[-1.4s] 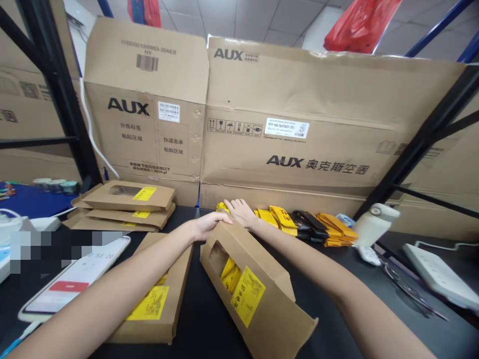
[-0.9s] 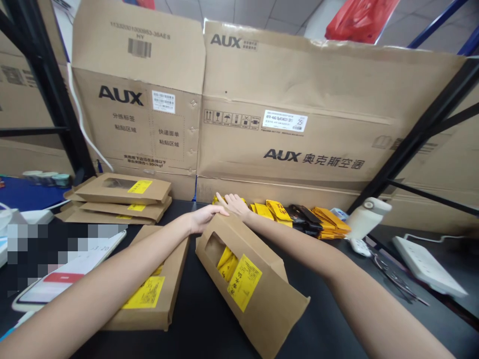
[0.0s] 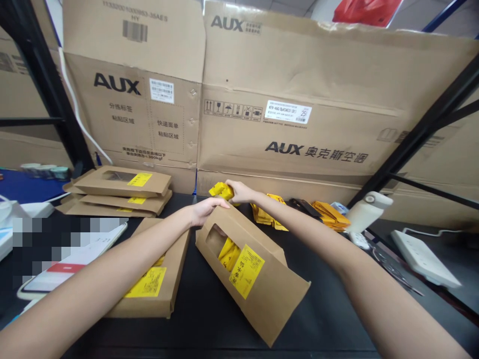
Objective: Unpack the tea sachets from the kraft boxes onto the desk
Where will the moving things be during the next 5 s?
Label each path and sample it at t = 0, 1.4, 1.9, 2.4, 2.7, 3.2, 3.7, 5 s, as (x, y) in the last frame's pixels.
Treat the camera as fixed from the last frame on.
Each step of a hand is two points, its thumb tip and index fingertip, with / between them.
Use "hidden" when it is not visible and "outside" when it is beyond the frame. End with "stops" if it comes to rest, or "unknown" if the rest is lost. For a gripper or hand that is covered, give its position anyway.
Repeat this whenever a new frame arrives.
kraft window box with yellow label: (245, 267) (251, 259) (242, 265) stops
bunch of yellow tea sachets: (221, 190) (239, 203) (238, 206) (238, 207) (242, 210) (243, 205) (243, 207) (249, 210)
bunch of yellow tea sachets: (229, 254) (238, 246) (233, 247) stops
left hand: (229, 208)/(233, 213) (236, 208)/(233, 222) (228, 196)/(223, 195) (241, 196)/(230, 201) (247, 210)/(235, 210) (237, 203)/(239, 205) (237, 209)/(236, 210) (237, 195)/(222, 188)
right hand: (230, 203)/(224, 190) (233, 213)/(230, 209) (242, 224)/(233, 204) (245, 227)/(241, 212) (245, 229)/(243, 214) (250, 224)/(245, 224) (248, 226)/(245, 225) (251, 222)/(245, 210)

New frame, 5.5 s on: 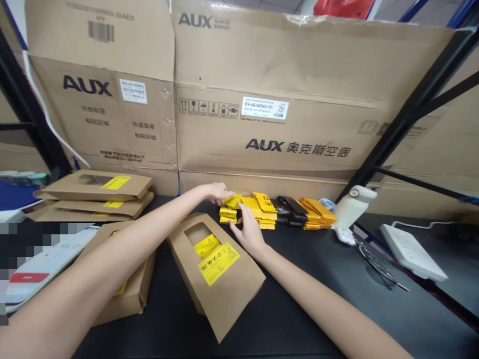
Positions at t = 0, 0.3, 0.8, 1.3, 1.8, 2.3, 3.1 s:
left hand: (238, 198)/(229, 204) (232, 210)/(232, 208) (222, 206)/(227, 201) (226, 200)/(236, 200) (226, 207)/(233, 203) (234, 218)/(241, 201) (208, 218)/(212, 207)
right hand: (232, 221)/(235, 201) (232, 221)/(231, 209) (232, 221)/(231, 213) (232, 221)/(231, 212) (235, 221)/(240, 207) (234, 221)/(234, 210) (243, 210)/(244, 210)

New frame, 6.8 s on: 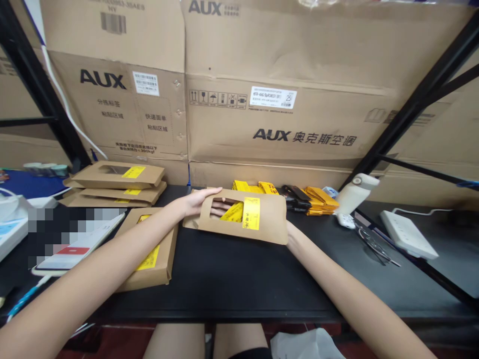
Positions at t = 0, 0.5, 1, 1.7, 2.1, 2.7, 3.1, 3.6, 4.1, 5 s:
kraft window box with yellow label: (241, 215) (238, 205) (244, 253) (246, 253) (247, 253) (247, 253) (243, 246) (246, 246) (245, 224) (244, 215)
bunch of yellow tea sachets: (234, 212) (286, 193) (256, 182) (224, 190) (223, 190) (227, 190) stops
left hand: (224, 189)/(233, 200) (217, 184)/(227, 191) (231, 219)/(217, 239) (232, 218)/(218, 239) (233, 219)/(219, 239) (233, 219)/(219, 240) (231, 209)/(230, 221) (231, 200)/(227, 208) (230, 199)/(232, 191) (231, 187)/(233, 191)
right hand: (255, 202)/(252, 210) (286, 190)/(284, 185) (259, 173)/(260, 170) (219, 200)/(211, 195) (216, 206)/(210, 196) (220, 203)/(221, 198) (238, 190)/(235, 186) (250, 225)/(243, 215) (256, 219)/(254, 208) (256, 215)/(256, 207)

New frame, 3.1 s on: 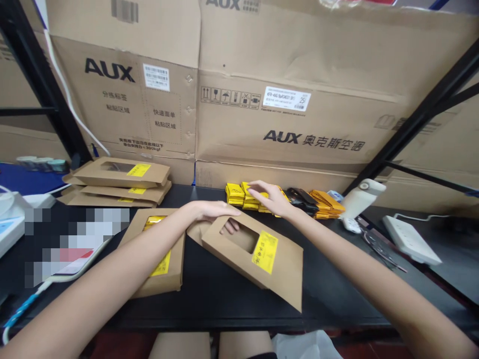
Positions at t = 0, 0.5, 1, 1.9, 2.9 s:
kraft window box with yellow label: (253, 251) (260, 252) (258, 229) (257, 220) (126, 174)
left hand: (243, 213)/(240, 225) (243, 204)/(237, 211) (243, 203)/(242, 194) (243, 190)/(243, 194) (111, 174)/(94, 161)
right hand: (250, 194)/(245, 189) (264, 230)/(254, 219) (268, 224)/(264, 212) (268, 220)/(265, 211) (282, 199)/(275, 207)

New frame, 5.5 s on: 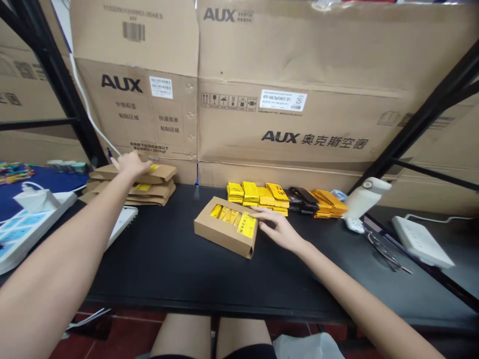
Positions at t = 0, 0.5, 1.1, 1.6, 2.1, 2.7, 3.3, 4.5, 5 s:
kraft window box with yellow label: (228, 225) (227, 225) (238, 218) (245, 214) (246, 214) (252, 213) (251, 213) stops
left hand: (159, 160)/(144, 157) (225, 208)/(220, 197) (224, 193)/(223, 188) (225, 213)/(230, 199) (228, 208)/(229, 196) (222, 207)/(230, 195) (224, 208)/(226, 190) (214, 198)/(217, 198) (218, 191)/(218, 188)
right hand: (259, 222)/(248, 215) (259, 210)/(266, 226) (260, 212)/(263, 211) (266, 209)/(266, 203) (267, 210)/(262, 202) (268, 208)/(266, 205) stops

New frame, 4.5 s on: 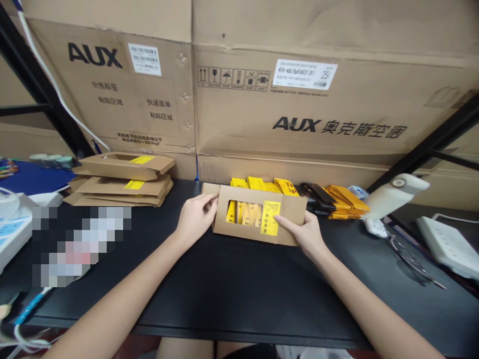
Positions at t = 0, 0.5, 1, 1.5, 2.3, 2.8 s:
kraft window box with yellow label: (254, 215) (255, 216) (254, 215) (253, 218) (254, 226) (253, 227)
left hand: (215, 202)/(219, 201) (219, 195)/(219, 190) (228, 206)/(216, 180) (225, 206)/(215, 180) (223, 208)/(218, 183) (224, 210)/(218, 192)
right hand: (275, 217)/(279, 208) (277, 215)/(278, 208) (282, 215)/(278, 205) (305, 197)/(271, 202) (288, 218)/(279, 199) (285, 216)/(281, 209)

